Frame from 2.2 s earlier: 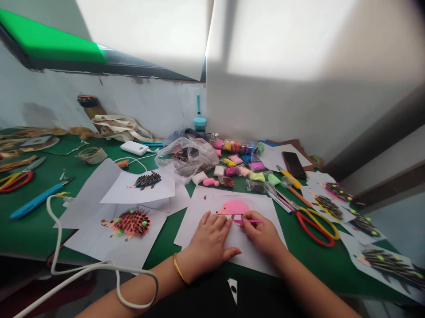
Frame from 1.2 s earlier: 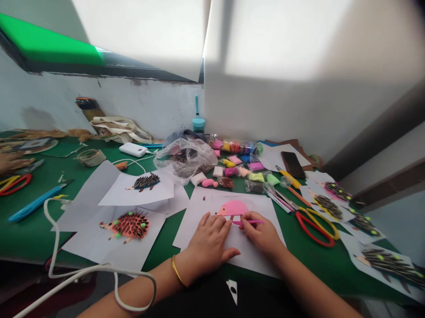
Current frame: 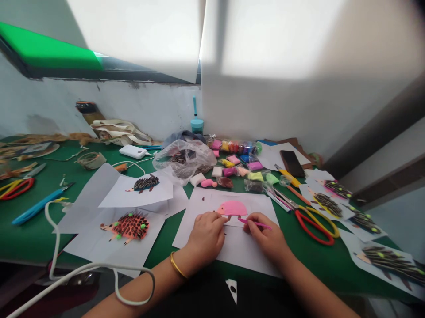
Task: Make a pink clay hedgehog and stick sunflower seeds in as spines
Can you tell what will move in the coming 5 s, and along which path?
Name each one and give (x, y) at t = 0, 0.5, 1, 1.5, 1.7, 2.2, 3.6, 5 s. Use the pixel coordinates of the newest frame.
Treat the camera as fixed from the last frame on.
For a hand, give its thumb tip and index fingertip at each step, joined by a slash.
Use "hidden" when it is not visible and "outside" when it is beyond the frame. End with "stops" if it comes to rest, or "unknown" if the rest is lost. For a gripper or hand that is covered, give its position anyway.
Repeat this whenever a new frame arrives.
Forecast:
pink plastic clay sculpting tool: (256, 223) (256, 221) (257, 221) (257, 221) (258, 221) (257, 220) (248, 224) (242, 224)
right hand: (248, 221)/(246, 225) (252, 218)/(250, 221) (252, 218)/(250, 222) (252, 218)/(250, 221) (252, 218)/(250, 221) (252, 218)/(250, 220) (243, 223)/(241, 226) (237, 222)/(235, 225)

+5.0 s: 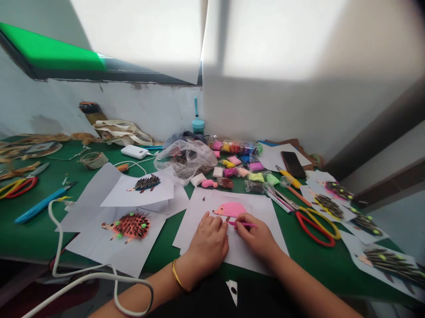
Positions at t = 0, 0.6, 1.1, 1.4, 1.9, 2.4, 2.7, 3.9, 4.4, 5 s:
pink plastic clay sculpting tool: (242, 224) (242, 225) (244, 223) (247, 222) (249, 235) stops
left hand: (225, 237)/(229, 226) (226, 237)/(228, 227) (226, 236)/(230, 221) (221, 234)/(230, 218) (218, 245)/(228, 235) (223, 245)/(230, 232) (225, 246)/(227, 241) (231, 256)/(232, 234) (228, 251)/(226, 238) (227, 251)/(225, 238)
right hand: (237, 222)/(235, 226) (237, 223)/(235, 225) (239, 221)/(238, 224) (241, 220)/(240, 223) (243, 232)/(242, 238) stops

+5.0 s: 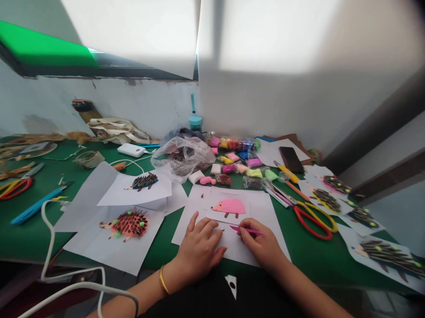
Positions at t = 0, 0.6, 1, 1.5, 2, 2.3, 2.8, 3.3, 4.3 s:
pink plastic clay sculpting tool: (247, 231) (243, 236) (241, 236) (242, 235) (243, 236) (241, 237) (239, 236) (239, 239) (243, 240)
right hand: (241, 229)/(240, 233) (238, 234)/(235, 238) (236, 235)/(233, 238) (237, 234)/(234, 238) (238, 234)/(234, 237) (236, 236)/(234, 239) (235, 235)/(231, 237) (234, 237)/(231, 239) (238, 237)/(237, 243)

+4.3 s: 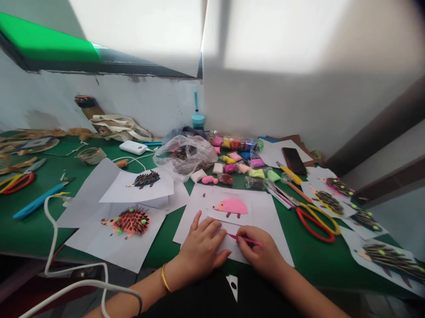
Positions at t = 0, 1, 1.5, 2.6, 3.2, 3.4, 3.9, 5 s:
pink plastic clay sculpting tool: (245, 240) (255, 224) (254, 226) (246, 236) (245, 242) stops
left hand: (230, 252)/(227, 233) (227, 246)/(228, 235) (220, 230)/(226, 228) (223, 231)/(222, 234) (221, 233)/(226, 232) stops
right hand: (240, 237)/(239, 243) (248, 220)/(248, 225) (248, 223)/(247, 229) (240, 234)/(239, 240) (240, 240)/(236, 243) (238, 240)/(233, 242) stops

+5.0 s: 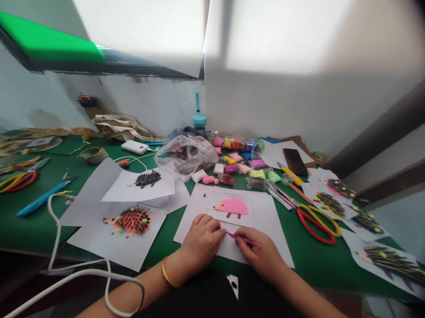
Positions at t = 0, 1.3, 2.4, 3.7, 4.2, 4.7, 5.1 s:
pink plastic clay sculpting tool: (244, 240) (256, 227) (254, 223) stops
left hand: (221, 236)/(227, 234) (231, 236)/(233, 231) (238, 236)/(237, 230) (240, 238)/(238, 226) stops
right hand: (239, 238)/(234, 240) (251, 224)/(247, 225) (248, 220)/(243, 219) stops

